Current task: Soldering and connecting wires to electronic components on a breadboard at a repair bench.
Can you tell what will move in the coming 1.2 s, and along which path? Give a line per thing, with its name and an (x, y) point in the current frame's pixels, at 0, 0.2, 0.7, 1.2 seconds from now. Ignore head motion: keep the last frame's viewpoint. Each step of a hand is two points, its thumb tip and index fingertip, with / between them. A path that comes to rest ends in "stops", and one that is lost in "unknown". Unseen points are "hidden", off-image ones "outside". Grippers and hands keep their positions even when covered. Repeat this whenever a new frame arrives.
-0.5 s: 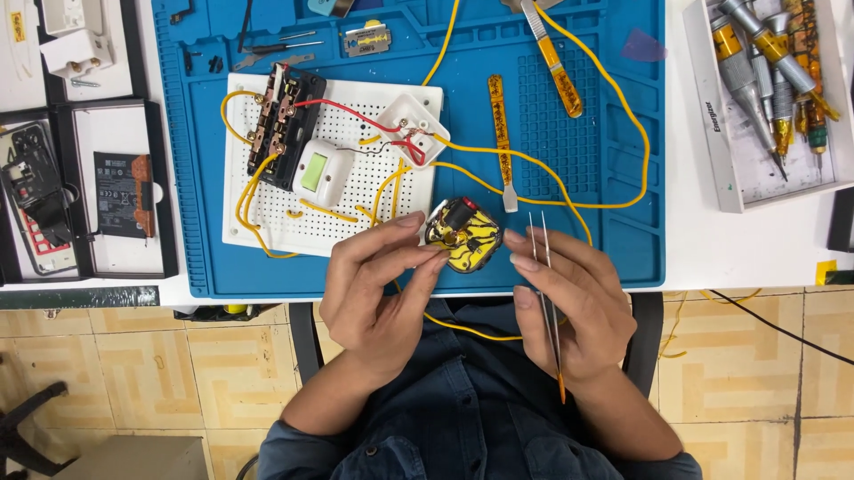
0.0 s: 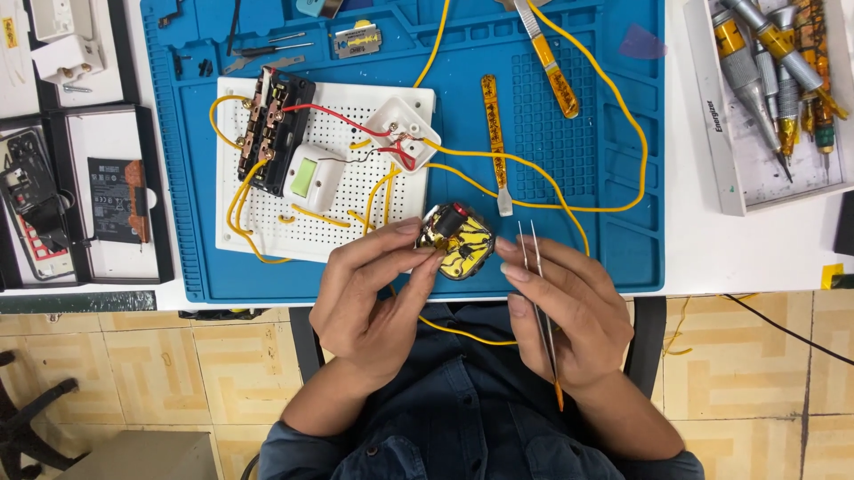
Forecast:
metal tweezers with orange end: (540, 313) (542, 313) (542, 313) (719, 357)
right hand: (512, 288)/(503, 270) (512, 288)/(503, 271) (515, 287)/(506, 270) (677, 285)/(682, 250)

